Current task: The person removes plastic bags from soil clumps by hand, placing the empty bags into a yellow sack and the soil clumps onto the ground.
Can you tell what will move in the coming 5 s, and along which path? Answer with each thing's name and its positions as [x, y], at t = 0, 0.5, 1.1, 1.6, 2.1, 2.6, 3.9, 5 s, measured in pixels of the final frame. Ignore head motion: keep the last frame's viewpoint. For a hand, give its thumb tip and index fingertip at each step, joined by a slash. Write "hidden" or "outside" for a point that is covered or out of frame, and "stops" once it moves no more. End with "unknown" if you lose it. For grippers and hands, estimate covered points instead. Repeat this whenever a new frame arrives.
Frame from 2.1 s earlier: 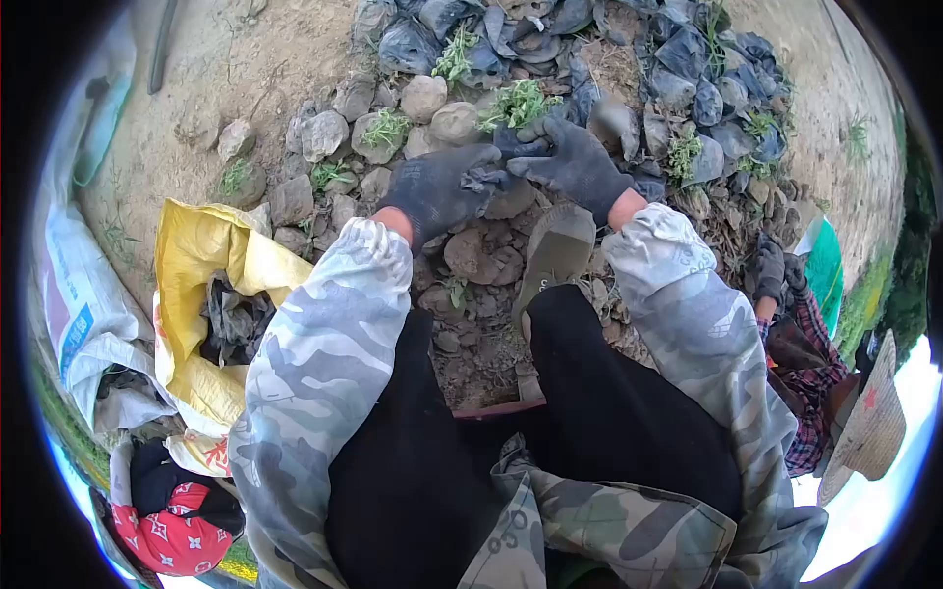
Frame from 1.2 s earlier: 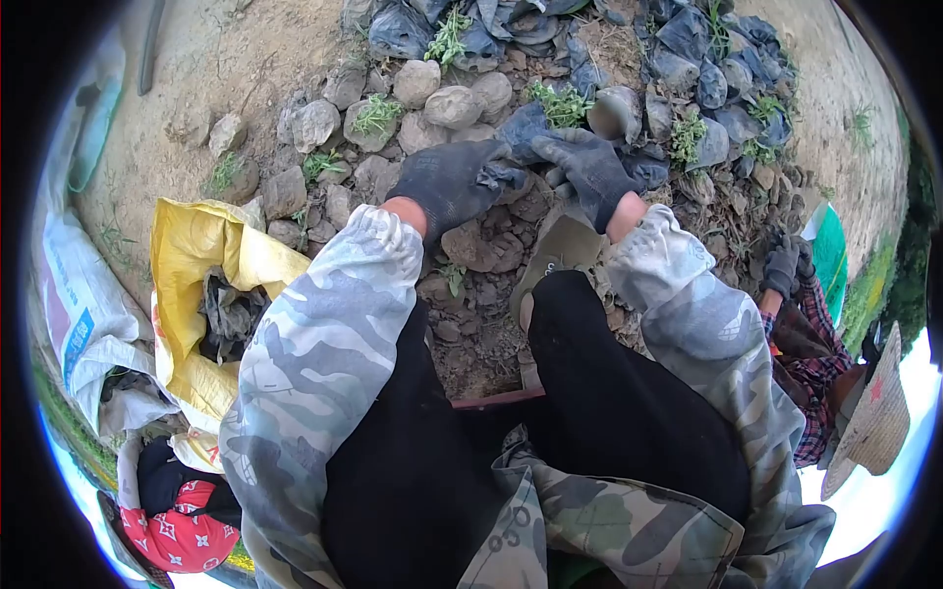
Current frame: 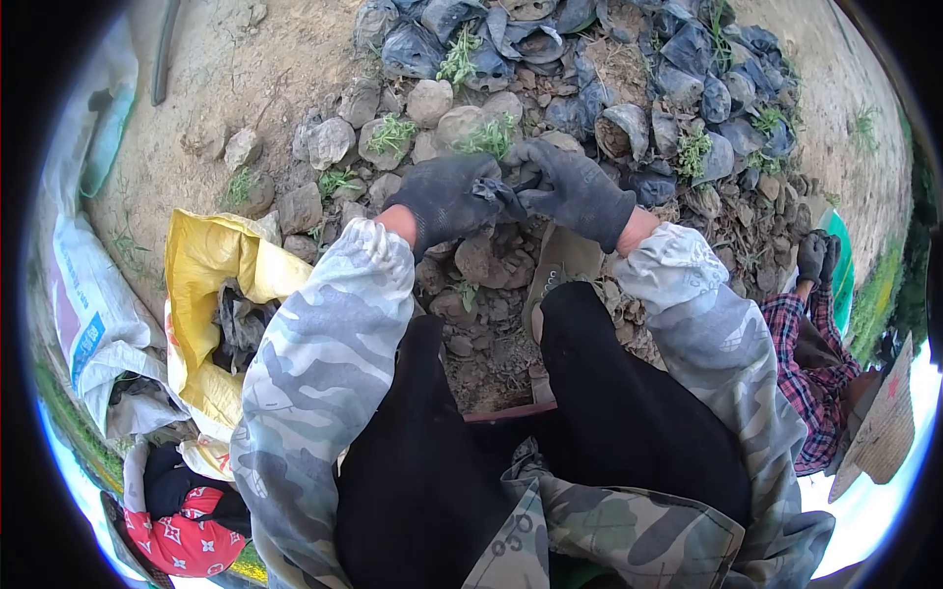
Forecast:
bunch of crumpled black plastic bags: [498, 196] [505, 200] [457, 202] [370, 196] [242, 158] [253, 104] [359, 144] [435, 141]
black plastic bag with leafy soil clump: [508, 165] [511, 169] [515, 150] [417, 143] [277, 108] [265, 40] hidden hidden
blue-black plastic seedling bag: [413, 50] [413, 50] [413, 50] [413, 50] [413, 50] [413, 50] [402, 51] [463, 57]
left hand: [502, 212]/[491, 173] [506, 215]/[505, 186] [460, 188]/[455, 177] [361, 180]/[363, 150] [217, 144]/[224, 125] [242, 92]/[248, 83] [361, 129]/[374, 123] [441, 133]/[427, 92]
right hand: [528, 197]/[512, 164] [527, 200]/[505, 159] [555, 117]/[544, 121] [496, 89]/[484, 80] [482, 84]/[477, 65] [503, 51]/[509, 43] [410, 69]/[409, 44] [492, 45]/[480, 26]

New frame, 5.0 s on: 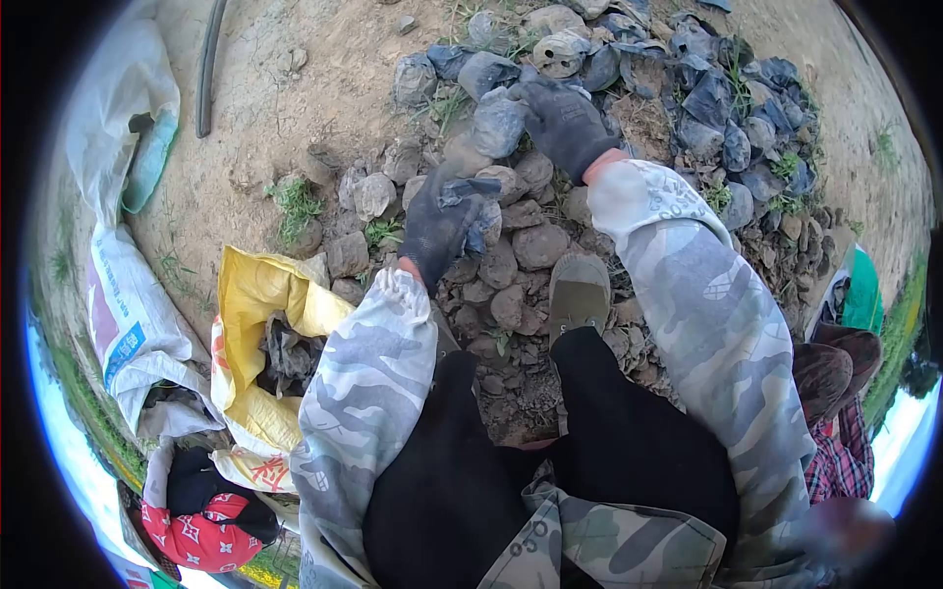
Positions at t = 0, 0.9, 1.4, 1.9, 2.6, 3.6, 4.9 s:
bunch of crumpled black plastic bags: [474, 209] [479, 201] [494, 184] [483, 209] [449, 218] [395, 187] [439, 198]
blue-black plastic seedling bag: [498, 124] [505, 133] [505, 142] [494, 183] [489, 176] hidden hidden
gray-black plastic seedling bag: [488, 74] [488, 74] [488, 74] [488, 74] [488, 74] [481, 77] [480, 144]
left hand: [480, 202]/[466, 161] [479, 195]/[469, 159] [502, 185]/[493, 140] [496, 213]/[483, 193] [450, 199]/[447, 187] [387, 171]/[386, 164] [431, 184]/[429, 174]
right hand: [524, 111]/[512, 92] [473, 91]/[457, 78] [530, 152]/[517, 144] [511, 201]/[499, 180] [529, 152]/[521, 154] [482, 70]/[488, 51] [487, 151]/[487, 142]

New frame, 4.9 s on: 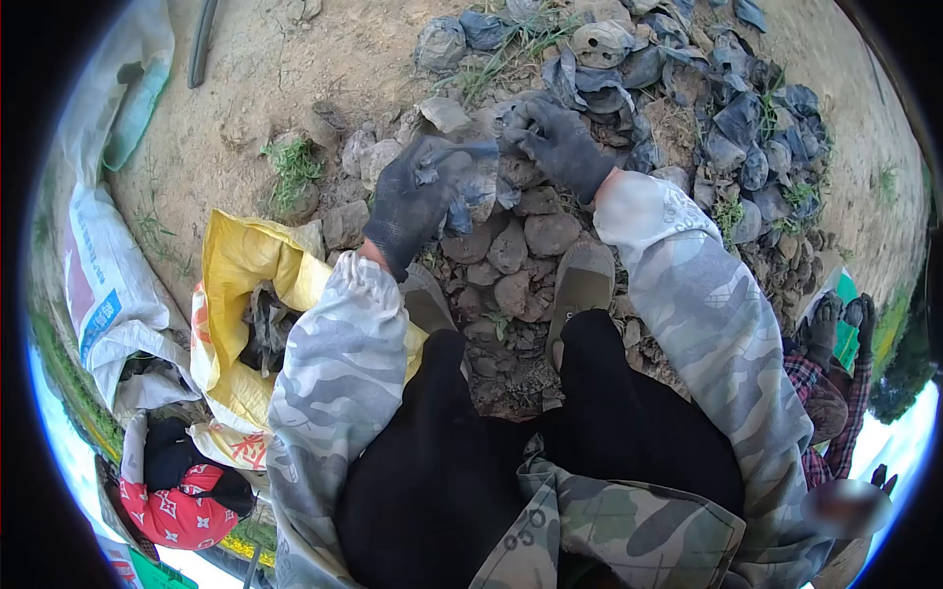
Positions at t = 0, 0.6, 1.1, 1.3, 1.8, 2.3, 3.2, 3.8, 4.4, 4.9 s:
bunch of crumpled black plastic bags: [469, 180] [461, 178] [466, 175] [466, 173] [457, 169] [431, 168] [473, 208] [481, 195] [486, 192] [479, 185]
gray-black plastic seedling bag: [508, 124] [462, 124] hidden hidden hidden hidden hidden hidden hidden hidden
small dark blue plastic bag: [483, 29] [483, 29] [483, 29] [488, 41] [490, 47] [490, 120] [499, 168] [493, 166] [487, 161] [486, 152]
left hand: [462, 164]/[459, 152] [451, 159]/[441, 128] [460, 166]/[442, 125] [461, 169]/[448, 152] [450, 155]/[432, 129] [437, 152]/[438, 86] [472, 205]/[477, 178] [488, 212]/[483, 178] [481, 185]/[478, 161] [469, 147]/[462, 138]
right hand: [518, 133]/[520, 123] [472, 127]/[460, 115] [487, 38]/[492, 11] [504, 52]/[508, 26] [509, 63]/[516, 48] [524, 127]/[530, 110] [524, 201]/[506, 176] [509, 198]/[498, 173] [502, 171]/[489, 166] [487, 125]/[485, 133]

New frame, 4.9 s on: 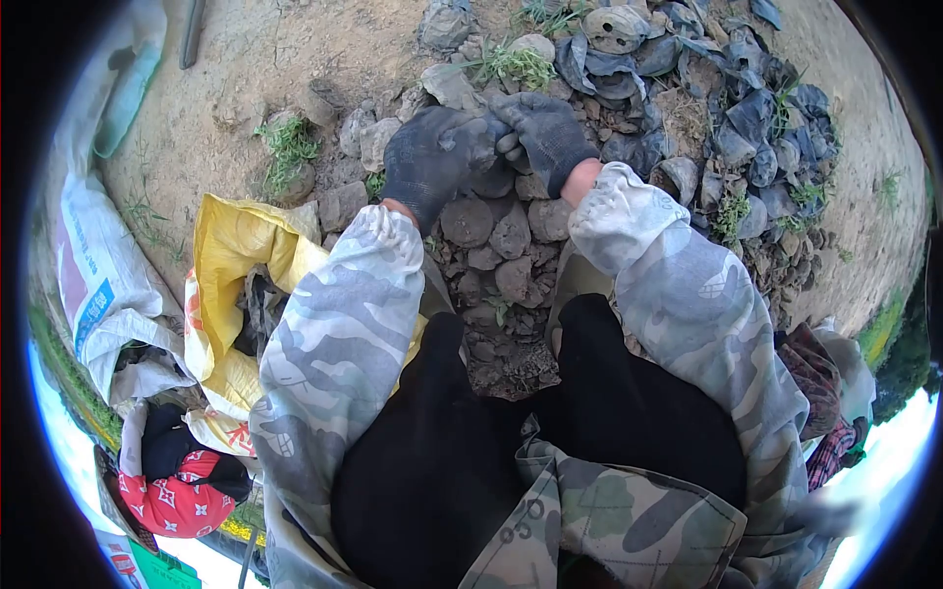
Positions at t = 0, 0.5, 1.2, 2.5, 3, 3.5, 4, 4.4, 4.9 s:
bunch of crumpled black plastic bags: [486, 169] [475, 171] [415, 148] [435, 155] [444, 211] [521, 231] [527, 250] [482, 237] [509, 208]
small dark blue plastic bag: [494, 135] [510, 126] [478, 107] [470, 123] hidden hidden hidden hidden hidden
dusty gray plastic seedling bag: [445, 25] [445, 25] [442, 22] [423, 48] [470, 109] [524, 193] [535, 213] [515, 185] [513, 167]
left hand: [477, 130]/[469, 120] [456, 156]/[457, 149] [404, 135]/[405, 125] [427, 140]/[413, 113] [444, 181]/[444, 133] [514, 237]/[503, 212] [528, 263]/[516, 238] [479, 228]/[462, 180] [499, 204]/[488, 187]
right hand: [495, 107]/[492, 115] [573, 76]/[561, 74] [452, 10]/outside [419, 53]/[418, 23] [484, 147]/[501, 101] [546, 202]/[551, 177] [542, 191]/[544, 172] [545, 162]/[545, 142] [531, 198]/[511, 176]

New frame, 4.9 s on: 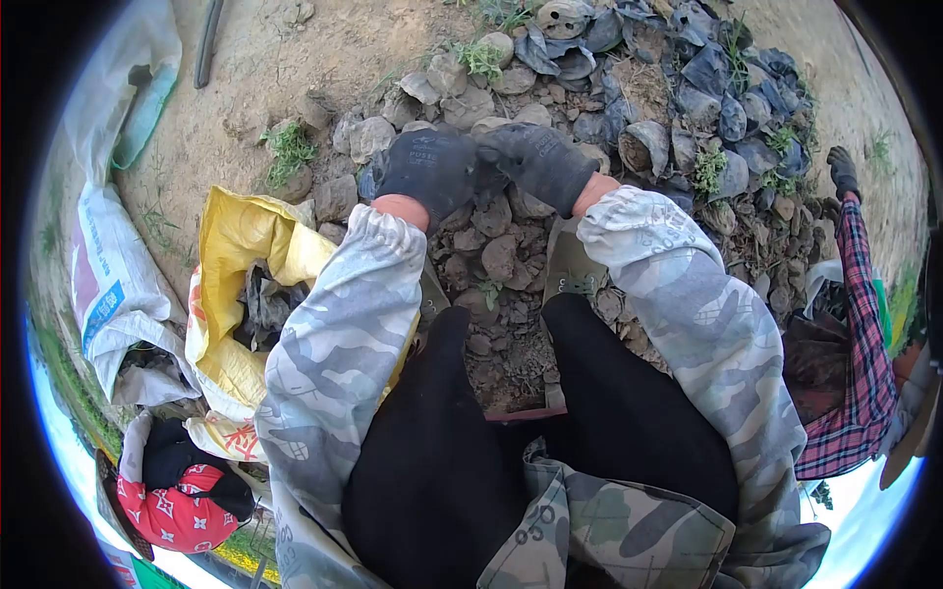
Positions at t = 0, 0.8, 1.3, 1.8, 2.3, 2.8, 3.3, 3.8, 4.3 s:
bunch of crumpled black plastic bags: [479, 174] [459, 147] [417, 118] [277, 293] [265, 325] [270, 328] [293, 315] [278, 308] [259, 298]
dusty gray plastic seedling bag: [483, 144] [515, 104] [449, 117] hidden hidden hidden hidden hidden hidden
left hand: [468, 169]/[458, 157] [442, 136]/[434, 125] [375, 110]/[369, 99] [295, 317]/[284, 311] [306, 354]/[289, 339] [309, 353]/[298, 325] [305, 347]/[286, 306] [355, 266]/[350, 224] [518, 182]/[517, 166]
right hand: [499, 163]/[477, 144] [562, 96]/[555, 61] [516, 116]/[507, 88] [535, 153]/[530, 137] [355, 353]/[370, 308] [339, 334]/[340, 321] [451, 250]/[453, 227] [682, 185]/[675, 157] [524, 100]/[532, 73]

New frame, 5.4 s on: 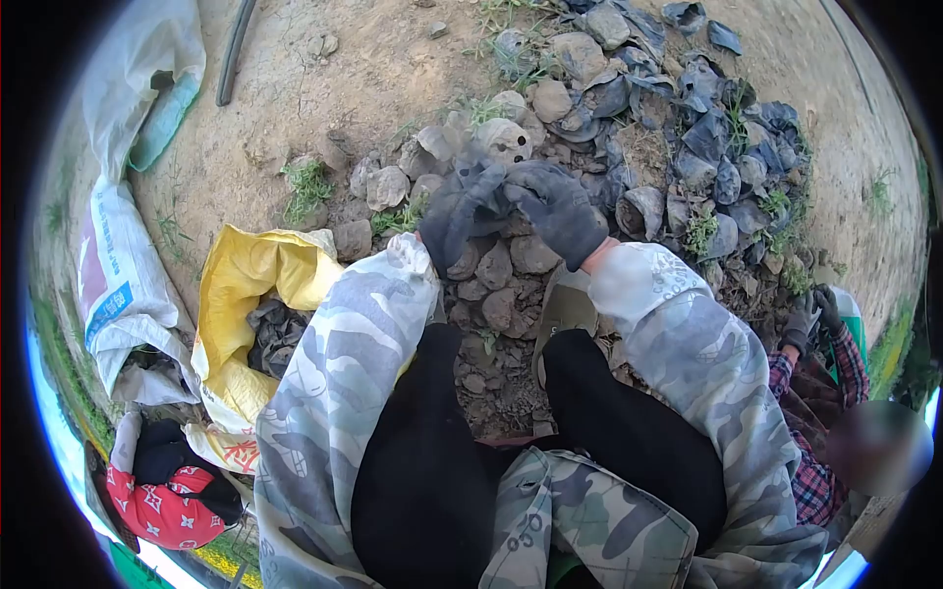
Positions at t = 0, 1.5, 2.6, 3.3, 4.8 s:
muddy plastic seedling bag with holes: [500, 147] [517, 216] [526, 178] [536, 171] [487, 193]
left hand: [487, 180]/[494, 173] [520, 241]/[514, 207] [500, 159]/[500, 165] [518, 177]/[510, 173] [481, 184]/[496, 165]
right hand: [515, 194]/[516, 183] [543, 225]/[527, 217] [566, 136]/[563, 139] [543, 174]/[548, 163] [610, 108]/[599, 87]

